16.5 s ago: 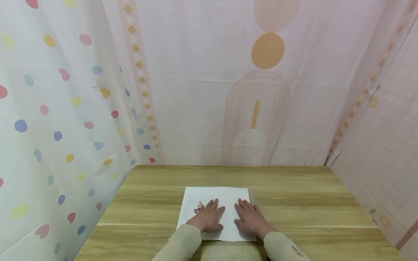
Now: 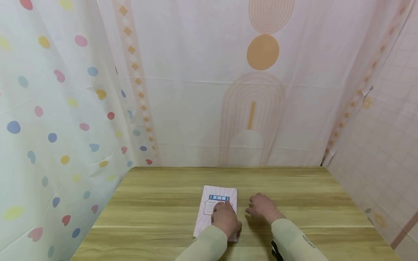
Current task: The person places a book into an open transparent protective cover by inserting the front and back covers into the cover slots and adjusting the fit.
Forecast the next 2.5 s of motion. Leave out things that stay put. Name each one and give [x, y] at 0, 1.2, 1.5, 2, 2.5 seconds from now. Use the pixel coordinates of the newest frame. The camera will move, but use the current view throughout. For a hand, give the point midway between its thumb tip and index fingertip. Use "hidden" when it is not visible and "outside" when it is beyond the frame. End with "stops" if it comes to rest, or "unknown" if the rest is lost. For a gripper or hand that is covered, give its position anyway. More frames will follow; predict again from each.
pink paperback book in a clear cover: [217, 212] [219, 208] [220, 203] [232, 198] hidden
left hand: [222, 211] [213, 197] [213, 189] [212, 181] unknown
right hand: [238, 205] [233, 205] [228, 200] [233, 190] unknown

